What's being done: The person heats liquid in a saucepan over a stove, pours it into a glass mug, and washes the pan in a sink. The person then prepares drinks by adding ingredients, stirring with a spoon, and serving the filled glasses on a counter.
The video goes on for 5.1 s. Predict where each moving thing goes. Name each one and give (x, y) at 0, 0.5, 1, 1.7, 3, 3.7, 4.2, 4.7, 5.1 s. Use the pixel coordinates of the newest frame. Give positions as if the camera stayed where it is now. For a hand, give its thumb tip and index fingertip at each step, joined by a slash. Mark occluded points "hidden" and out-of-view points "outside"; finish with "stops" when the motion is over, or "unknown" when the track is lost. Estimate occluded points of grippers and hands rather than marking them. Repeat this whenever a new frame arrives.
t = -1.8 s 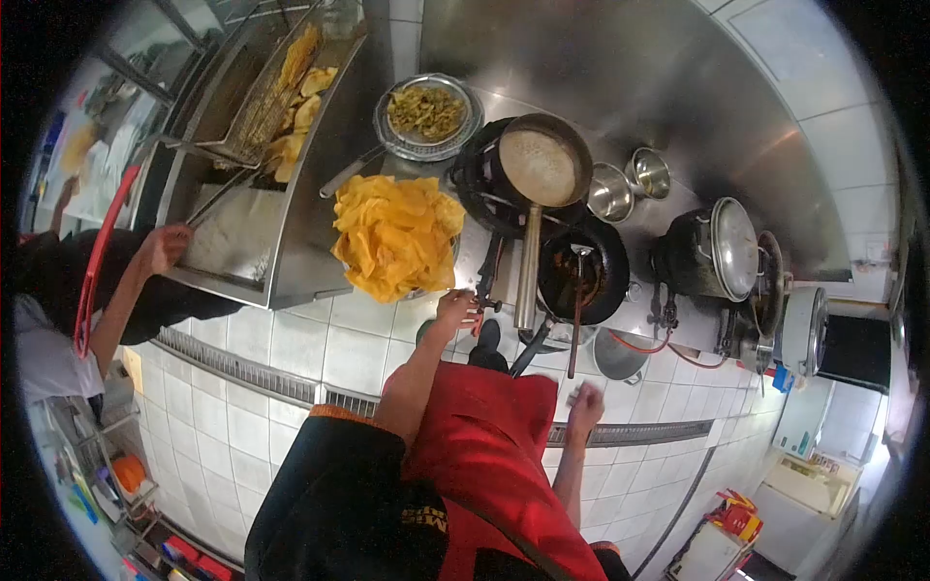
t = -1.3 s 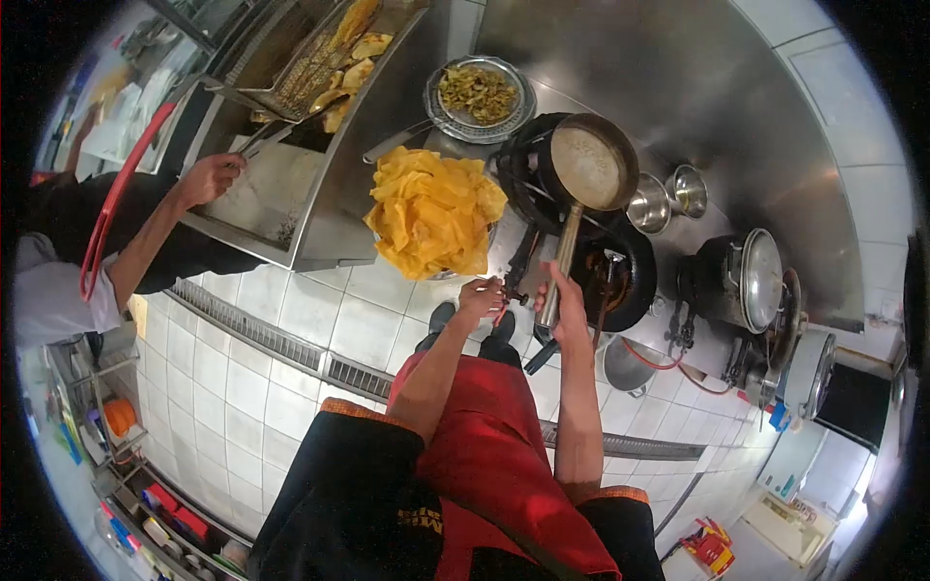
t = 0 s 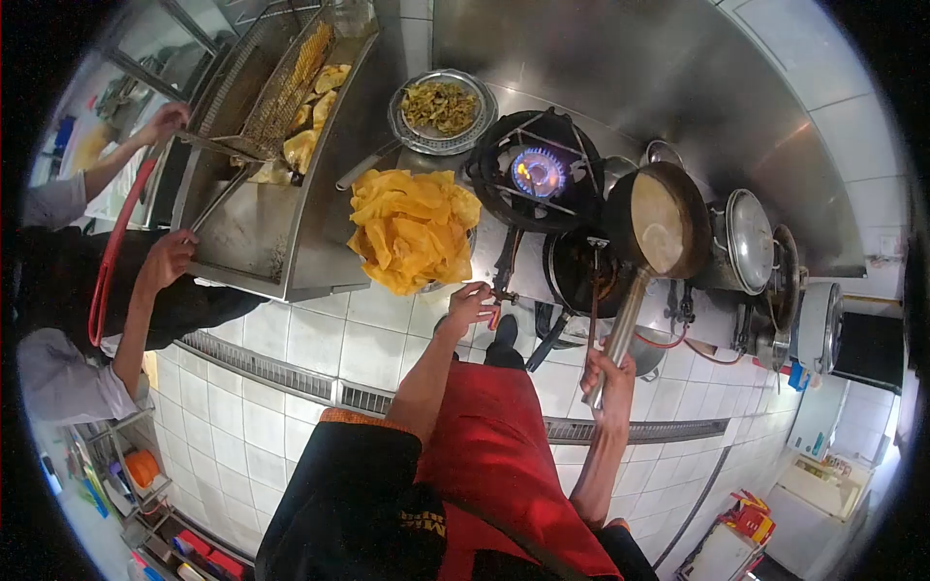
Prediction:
long-handled metal saucepan: (658, 225) (700, 322) (716, 386) (721, 416) (732, 470) (719, 500) (727, 488) (731, 476) (734, 475)
black wok: (584, 272) (584, 272) (584, 272) (584, 272) (584, 272) (584, 272) (584, 272) (593, 260) (600, 283)
wooden-handled metal spatula: (594, 290) (594, 290) (594, 290) (594, 290) (594, 290) (594, 290) (594, 290) (590, 294) (594, 321)
left hand: (488, 288)/(488, 285) (486, 290)/(490, 291) (489, 289)/(490, 289) (488, 287)/(489, 289) (472, 280)/(476, 288) (475, 283)/(480, 291) (485, 295)/(482, 293) (554, 341)/(540, 341) (553, 361)/(539, 364)
right hand: (594, 351)/(601, 343) (618, 429)/(627, 422) (629, 462)/(636, 456) (638, 472)/(644, 469) (677, 505)/(676, 502) (665, 526)/(664, 524) (673, 515)/(672, 513) (680, 502)/(678, 500) (680, 500)/(677, 498)

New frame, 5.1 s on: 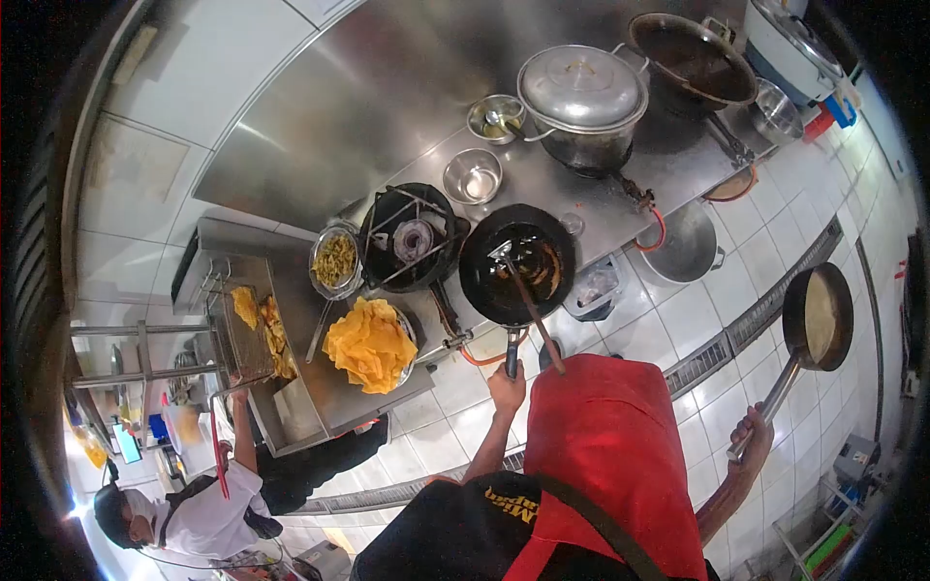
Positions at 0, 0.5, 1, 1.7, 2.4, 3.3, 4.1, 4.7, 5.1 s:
long-handled metal saucepan: (817, 320) (808, 319) (795, 343) (834, 376) (878, 418) hidden hidden hidden hidden
black wok: (517, 264) (503, 255) (413, 232) (412, 224) hidden hidden hidden hidden hidden
wooden-handled metal spatula: (529, 301) (511, 295) (428, 265) hidden hidden hidden hidden hidden hidden
left hand: (520, 360)/(514, 370) (503, 366)/(496, 380) (432, 331)/(426, 342) (432, 321)/(408, 317) (683, 320)/(674, 314) (870, 327)/(864, 325) (903, 335)/(902, 331) (900, 376)/(898, 371) unknown
right hand: (753, 407)/(756, 402) (740, 412)/(744, 407) (726, 427)/(729, 421) (762, 437)/(762, 437) (842, 446)/(840, 446) unknown

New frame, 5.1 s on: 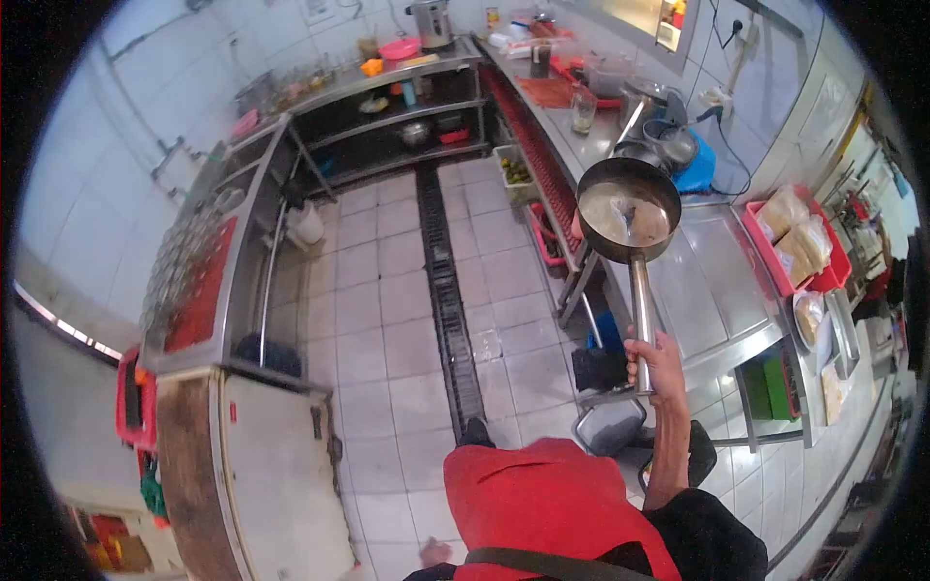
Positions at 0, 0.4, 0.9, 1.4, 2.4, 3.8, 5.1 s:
long-handled metal saucepan: (628, 214) (595, 116) (610, 76) (611, 73) (608, 79) (613, 87) (620, 92)
left hand: (455, 540)/(445, 536) (348, 309)/(350, 315) (411, 293)/(414, 299) (419, 162)/(420, 168) (444, 164)/(441, 170) (459, 160)/(458, 164) (466, 160)/(462, 162)
right hand: (631, 344)/(632, 334) (585, 199)/(592, 199) (571, 119)/(584, 126) (547, 99)/(562, 107) (538, 99)/(551, 106) (540, 101)/(556, 109) (544, 107)/(563, 111)

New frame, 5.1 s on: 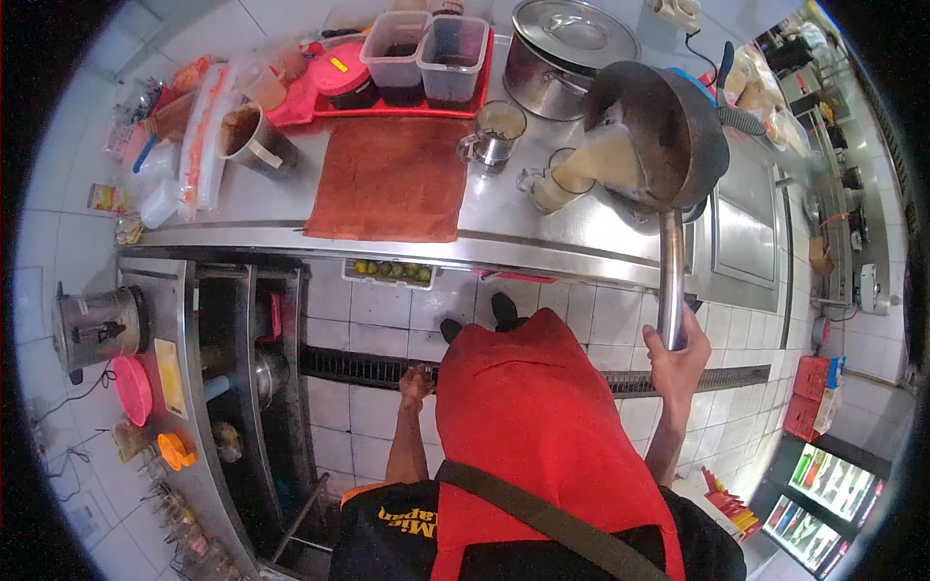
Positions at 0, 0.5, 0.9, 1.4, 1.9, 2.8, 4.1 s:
long-handled metal saucepan: (651, 141) (648, 142) (630, 144) (617, 132) (466, 90) outside outside
left hand: (424, 364)/(423, 370) (422, 365)/(422, 370) (424, 364)/(426, 367) (432, 364)/(435, 371) (442, 413)/(445, 413) (430, 580)/(433, 577) outside
right hand: (651, 329)/(671, 302) (650, 330)/(670, 302) (655, 330)/(673, 300) (673, 319)/(686, 290) (595, 290)/(597, 254) outside outside

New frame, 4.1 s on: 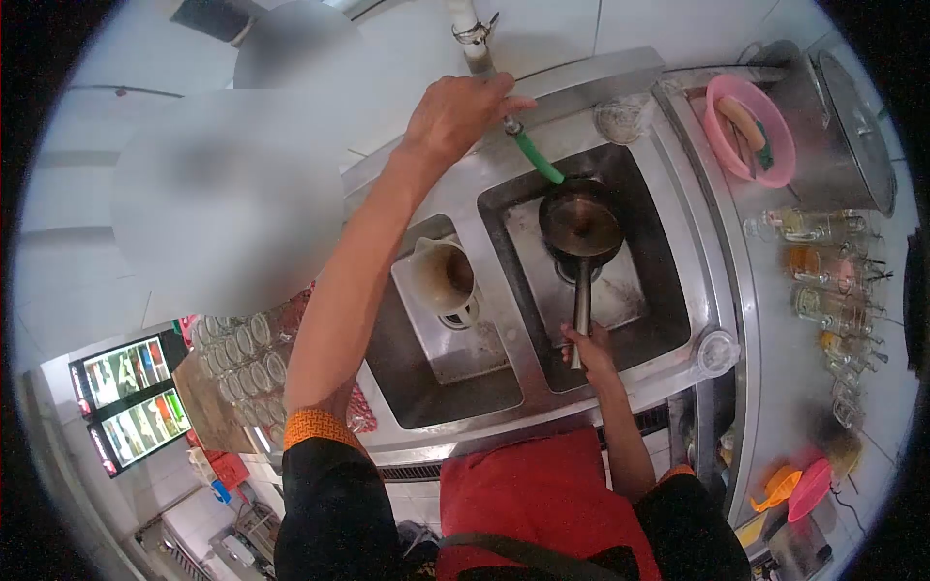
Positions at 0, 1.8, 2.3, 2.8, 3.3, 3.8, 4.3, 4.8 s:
left hand: (515, 110)/(500, 86) (628, 307)/(629, 298) (528, 554)/(536, 544) (589, 541)/(592, 530) outside outside outside outside
right hand: (564, 326)/(569, 329) (527, 521)/(534, 521) (513, 580)/(514, 580) outside outside outside outside outside

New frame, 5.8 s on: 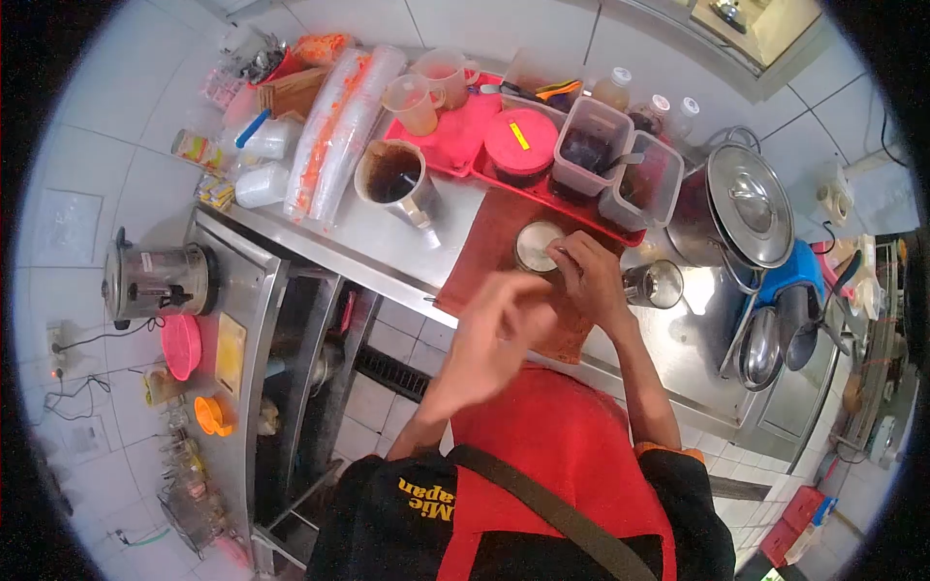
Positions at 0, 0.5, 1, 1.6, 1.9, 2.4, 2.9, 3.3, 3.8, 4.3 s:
long metal spoon: (552, 253) (573, 254) (590, 247) (608, 232) (679, 266) (844, 417) (731, 327) (581, 72) hidden hidden
plastic pitcher of dark liquid: (397, 180) (397, 180) (397, 180) (397, 180) (397, 180) (397, 180) (397, 180) (397, 180) (394, 175) (458, 247)
left hand: (547, 318)/(540, 300) outside outside (388, 297)/(433, 294) (485, 270)/(556, 255) unknown
right hand: (559, 253)/(561, 247) (595, 249)/(595, 245) (648, 241)/(634, 244) (699, 205)/(685, 211) (796, 151)/(775, 167) unknown

